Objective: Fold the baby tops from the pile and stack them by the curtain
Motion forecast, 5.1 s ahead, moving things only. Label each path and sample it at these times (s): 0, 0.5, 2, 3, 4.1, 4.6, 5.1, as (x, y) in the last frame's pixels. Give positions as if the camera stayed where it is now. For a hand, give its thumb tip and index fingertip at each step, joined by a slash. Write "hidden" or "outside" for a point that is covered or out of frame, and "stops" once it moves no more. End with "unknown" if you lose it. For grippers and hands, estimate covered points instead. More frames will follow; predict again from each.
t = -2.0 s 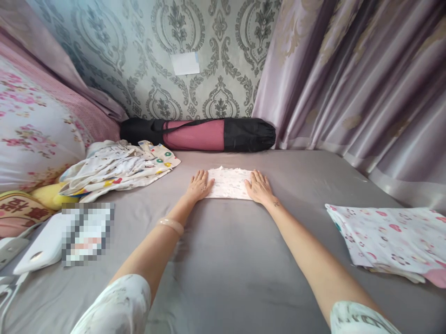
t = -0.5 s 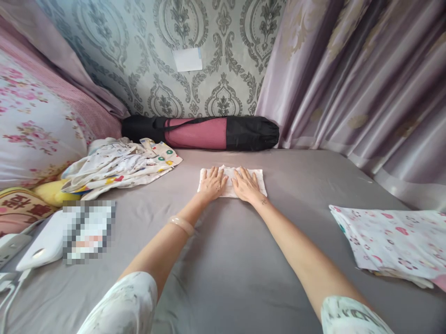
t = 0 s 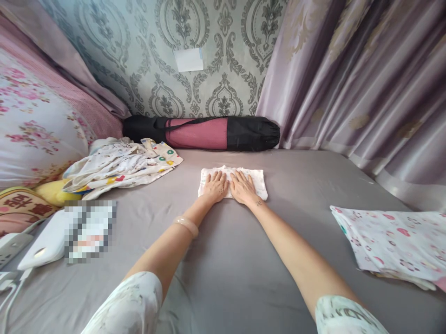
left hand: (228, 181)/(226, 174) (220, 181)/(218, 175) (196, 190)/(197, 181) (213, 185)/(214, 179) (213, 186)/(213, 179) (225, 177)/(225, 171) (216, 172)/(220, 173)
right hand: (232, 182)/(231, 173) (226, 182)/(227, 173) (202, 179)/(204, 171) (227, 177)/(229, 169) (251, 178)/(255, 171) (239, 177)/(240, 169) (246, 173)/(238, 170)

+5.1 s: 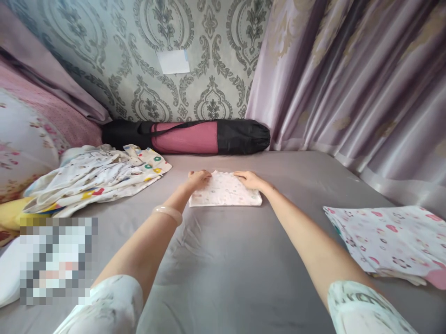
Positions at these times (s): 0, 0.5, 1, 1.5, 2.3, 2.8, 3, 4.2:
pale pink-print baby top: (225, 189) (226, 190) (225, 189) (226, 186) (226, 212) (225, 222) (225, 222) (224, 219)
left hand: (208, 178)/(212, 178) (204, 180)/(204, 176) (205, 180)/(205, 175) (200, 171)/(201, 169) (193, 208)/(197, 208) (186, 226)/(197, 223) (181, 231)/(196, 226) (210, 200)/(205, 192)
right hand: (238, 177)/(231, 174) (244, 179)/(242, 175) (244, 177)/(245, 175) (251, 169)/(249, 168) (260, 206)/(255, 205) (263, 222)/(254, 220) (267, 224)/(253, 221) (238, 199)/(240, 189)

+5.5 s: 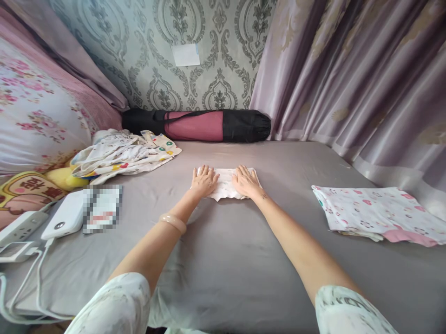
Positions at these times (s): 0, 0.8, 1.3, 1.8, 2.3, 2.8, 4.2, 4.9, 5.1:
left hand: (217, 176)/(214, 171) (224, 182)/(221, 174) (219, 184)/(217, 177) (200, 186)/(200, 177) (193, 184)/(194, 174) (190, 182)/(192, 174) (203, 189)/(206, 179) stops
right hand: (234, 176)/(237, 169) (228, 181)/(228, 172) (224, 183)/(225, 174) (214, 182)/(217, 172) (205, 179)/(208, 170) (198, 178)/(201, 169) (231, 178)/(233, 171) (246, 178)/(249, 170) (245, 179)/(248, 171)

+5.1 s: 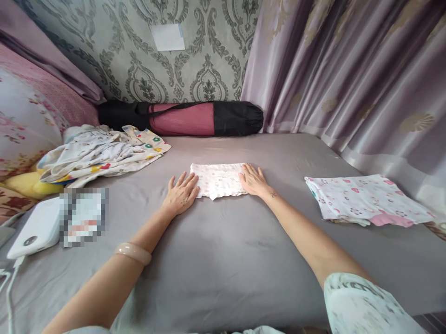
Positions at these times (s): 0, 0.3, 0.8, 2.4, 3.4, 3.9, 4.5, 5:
pale pink-print baby top: (222, 180) (222, 180) (222, 180) (221, 181) (297, 180) (360, 196) (360, 196) (360, 200)
left hand: (198, 188)/(199, 177) (197, 187)/(199, 177) (197, 187)/(198, 178) (194, 174)/(189, 175) (270, 169)/(263, 169) (327, 183)/(319, 184) unknown
right hand: (240, 174)/(242, 166) (238, 177)/(241, 169) (232, 182)/(232, 173) (245, 174)/(248, 176) (330, 171)/(328, 167) (406, 189)/(413, 181) (412, 181)/(430, 179) (420, 196)/(411, 193)

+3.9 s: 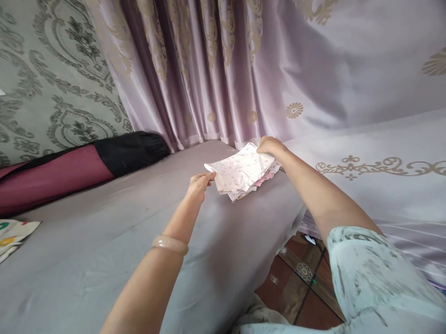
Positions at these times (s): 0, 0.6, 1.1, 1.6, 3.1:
pale pink-print baby top: (240, 171) (250, 167) (250, 167) (249, 162) (200, 184)
right hand: (259, 154)/(260, 148) (261, 148)/(267, 143) (269, 154)/(268, 154) (252, 156)/(254, 153) (227, 176)/(225, 172)

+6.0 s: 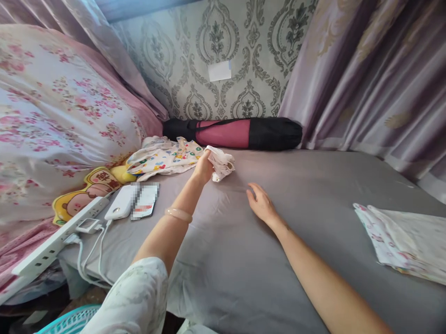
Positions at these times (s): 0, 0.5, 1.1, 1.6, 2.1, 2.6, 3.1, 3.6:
white long-sleeved baby top with ties: (220, 164) (250, 173) (270, 185) (277, 187) (276, 197) (270, 192) (274, 188) (276, 185)
left hand: (211, 147)/(221, 150) (251, 154)/(249, 162) (256, 172)/(251, 170) (258, 176)/(267, 176) (269, 182)/(269, 186) (257, 171)/(257, 173) (250, 196)/(243, 192) (251, 177)/(249, 179)
right hand: (249, 191)/(246, 184) (266, 175)/(260, 174) (291, 169)/(287, 174) (289, 170)/(288, 178) (288, 188)/(287, 191) (278, 179)/(276, 182) (287, 173)/(285, 176) (294, 172)/(293, 175)

